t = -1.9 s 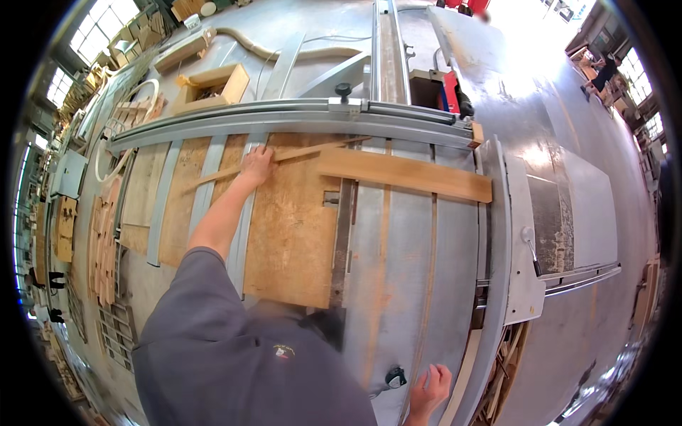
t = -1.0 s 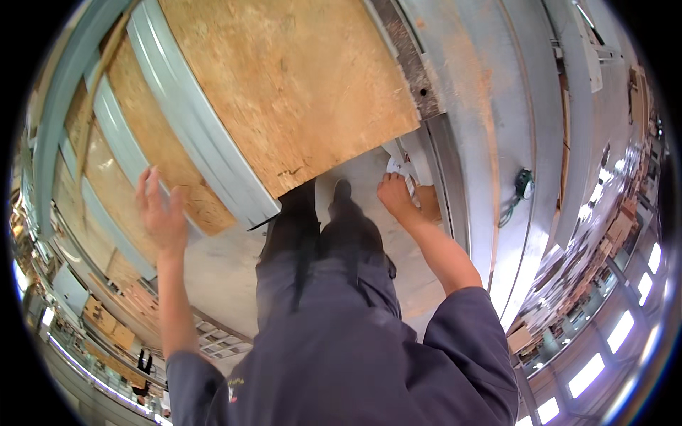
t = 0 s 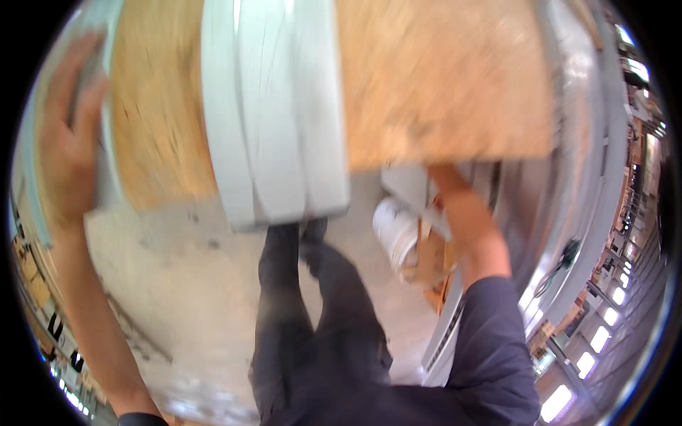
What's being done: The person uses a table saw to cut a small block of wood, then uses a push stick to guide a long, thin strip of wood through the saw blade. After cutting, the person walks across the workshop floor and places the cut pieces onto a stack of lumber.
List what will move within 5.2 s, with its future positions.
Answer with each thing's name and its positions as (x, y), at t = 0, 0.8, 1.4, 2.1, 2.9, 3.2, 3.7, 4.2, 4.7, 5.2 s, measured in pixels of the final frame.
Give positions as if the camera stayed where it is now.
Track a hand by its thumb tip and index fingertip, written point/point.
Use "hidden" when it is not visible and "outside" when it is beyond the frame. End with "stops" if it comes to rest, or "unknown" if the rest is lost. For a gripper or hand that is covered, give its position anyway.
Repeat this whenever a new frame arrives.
small wooden block: hidden hidden hidden hidden hidden hidden outside outside outside (591, 9)
sliding saw table with crosscut fence: (437, 69) (437, 69) (437, 69) (318, 10) outside outside outside outside outside outside
left hand: (95, 97)/(99, 49) (126, 153)/(111, 107) unknown
right hand: (431, 121)/(430, 108) (555, 26)/(565, 13) outside outside outside outside outside outside (574, 7)/outside (590, 21)/(591, 11)

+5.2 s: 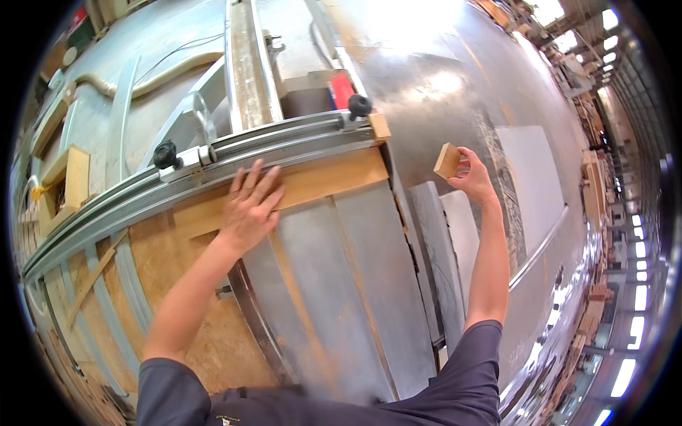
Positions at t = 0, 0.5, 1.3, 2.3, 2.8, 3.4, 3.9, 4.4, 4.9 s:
wide wooden board: (286, 187) (293, 195) (215, 253) stops
small wooden block: (448, 161) (429, 282) (391, 384) (428, 341) stops
metal rip fence with locking lever: (458, 245) (458, 245) (458, 245) (463, 267) (462, 272) (449, 266) (448, 259) (453, 269) (446, 264)
sliding saw table with crosscut fence: (208, 309) (202, 320) (239, 331) stops
left hand: (274, 211)/(279, 190) (218, 240)/(202, 204) (372, 370)/(398, 366) (433, 301)/(453, 286) (433, 303)/(446, 290) (429, 301)/(444, 290) (431, 307)/(439, 291) (431, 309)/(440, 294) (422, 298)/(440, 292)
right hand: (448, 181)/(457, 150) (427, 304)/(433, 262) (383, 395)/(390, 365) (478, 330)/(477, 330) (476, 335)/(475, 333) (520, 312)/(514, 318) (494, 287)/(484, 292) (496, 291)/(489, 299) (494, 288)/(484, 294)

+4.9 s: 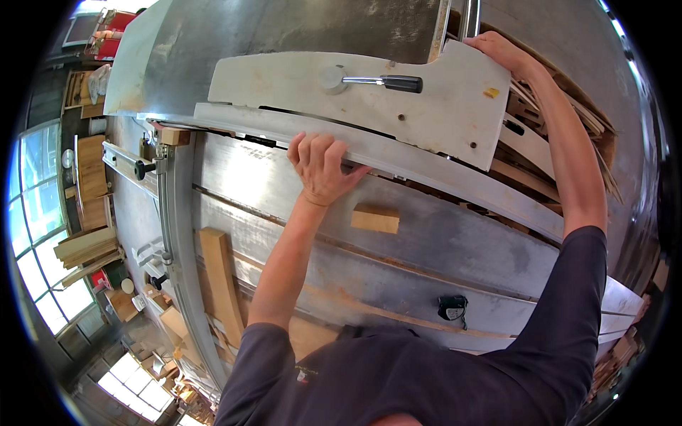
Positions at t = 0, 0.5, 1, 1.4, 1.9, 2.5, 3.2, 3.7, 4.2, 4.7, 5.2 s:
metal rip fence with locking lever: (346, 98) (347, 97) (346, 97) (346, 100) (349, 100) (348, 99) (347, 98) (353, 100) (345, 106) (338, 113) (345, 89)
left hand: (361, 158)/(343, 146) (362, 160)/(343, 145) (362, 161)/(343, 146) (366, 157)/(344, 145) (369, 160)/(344, 149) (369, 160)/(343, 149) (367, 160)/(343, 148) (367, 160)/(344, 148) (384, 168)/(354, 152) (407, 134)/(383, 109) (406, 8)/(404, 23)
right hand: (464, 41)/(466, 59) (461, 41)/(466, 58) (461, 39)/(470, 57) (472, 32)/(476, 50) (465, 40)/(469, 57) (467, 41)/(476, 60) (464, 40)/(470, 58) (468, 48)/(469, 57) (510, 124)/(509, 123) (540, 204)/(543, 174) (553, 222)/(567, 206)

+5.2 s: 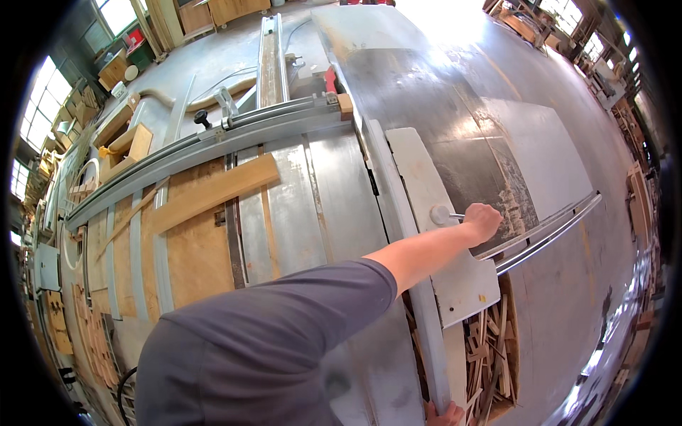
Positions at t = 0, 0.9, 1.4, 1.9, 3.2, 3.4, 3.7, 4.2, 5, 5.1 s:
wide wooden board: (213, 192) (213, 192) (202, 193) (208, 215) (199, 217) stops
small wooden block: (377, 285) (377, 285) (372, 272) (356, 281) (307, 277) stops
long thin wooden push stick: (130, 218) (130, 218) (130, 218) (130, 218) (184, 187) (225, 266) (277, 334) (328, 377) (330, 396) (330, 399)
small wood splinter: hidden hidden hidden hidden hidden hidden hidden hidden (263, 253) (275, 307)
left hand: (500, 224)/(489, 229) (448, 262)/(456, 251) (203, 228)/(192, 204) (207, 231)/(197, 203) (138, 207)/(151, 193) (137, 176)/(145, 148) (190, 235)/(196, 224) (264, 282)/(259, 282) (263, 251)/(266, 243) (272, 281)/(279, 272)
right hand: (431, 405)/(449, 403) (424, 361)/(448, 356) (375, 289)/(385, 279) (359, 295)/(373, 285) (210, 315)/(212, 320) (310, 392)/(307, 399) (346, 423)/(343, 423) (322, 390)/(327, 396) (325, 403)/(327, 403) (323, 405)/(326, 404)

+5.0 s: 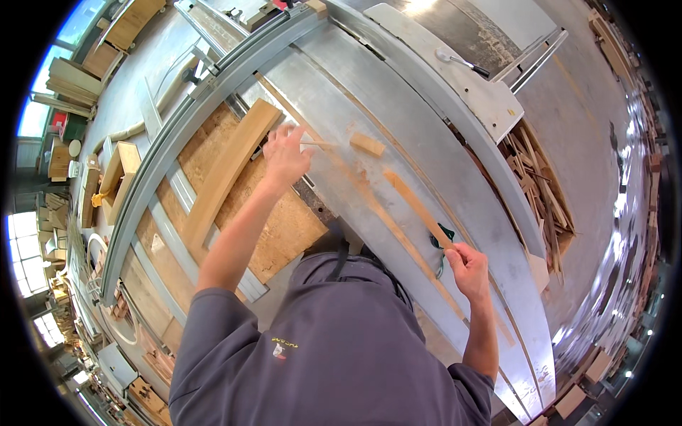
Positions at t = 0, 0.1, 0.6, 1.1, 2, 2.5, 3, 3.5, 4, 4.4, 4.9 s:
long thin wooden push stick: (448, 245) (448, 248) (407, 188) (392, 186) (378, 182) (407, 184) (393, 238) (353, 297) (316, 291) stops
small wood splinter: (318, 144) (358, 181) hidden hidden hidden (320, 131) stops
left hand: (317, 141)/(315, 134) (344, 155)/(344, 146) (337, 117)/(341, 115) (304, 133)/(311, 134) (345, 176)/(335, 160) (350, 175)/(333, 171) (302, 256)/(286, 258) (281, 323)/(274, 325) (277, 327)/(275, 330) (282, 337)/(281, 336) (268, 361)/(274, 364)
right hand: (449, 251)/(450, 253) (449, 253)/(450, 253) (442, 249)/(440, 231) (430, 205)/(431, 190) (429, 220)/(435, 214) (423, 195)/(439, 204) (437, 245)/(454, 247) (371, 308)/(384, 305) (336, 287)/(344, 282) (333, 293)/(342, 287) (322, 328)/(320, 328)

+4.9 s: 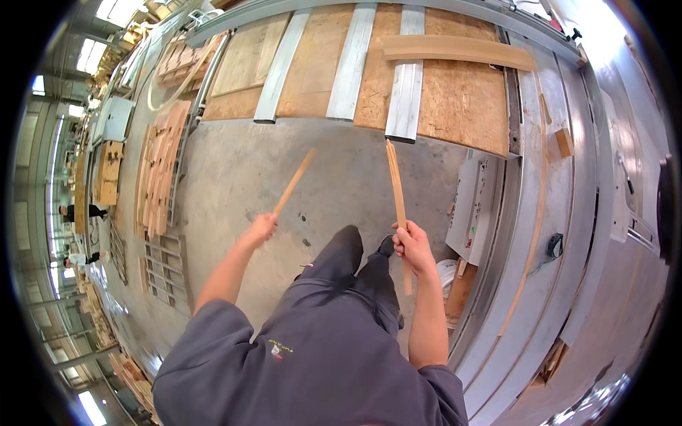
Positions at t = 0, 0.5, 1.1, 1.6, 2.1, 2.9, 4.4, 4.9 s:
small wooden block: (564, 143) (564, 143) (564, 143) (564, 143) (596, 120) (594, 119) (590, 102) (589, 96)
long thin wooden push stick: (401, 208) (425, 180) (531, 165) (582, 189) (604, 192) (606, 165) (603, 142) (601, 135)
short broken wooden strip: (292, 186) (300, 62) (356, 86) hidden hidden hidden hidden hidden
left hand: (275, 220)/(276, 229) (313, 115)/(309, 112) (523, 88)/(523, 96) (509, 77)/(518, 61) (590, 120)/(596, 118) (590, 129)/(587, 116) (582, 117)/(586, 104) (575, 106)/(582, 97)
right hand: (398, 231)/(393, 230) (425, 213)/(421, 205) (527, 204)/(537, 190) (571, 227)/(580, 213) (595, 231)/(603, 217) (612, 216)/(615, 187) (610, 195)/(611, 168) (607, 187)/(609, 160)

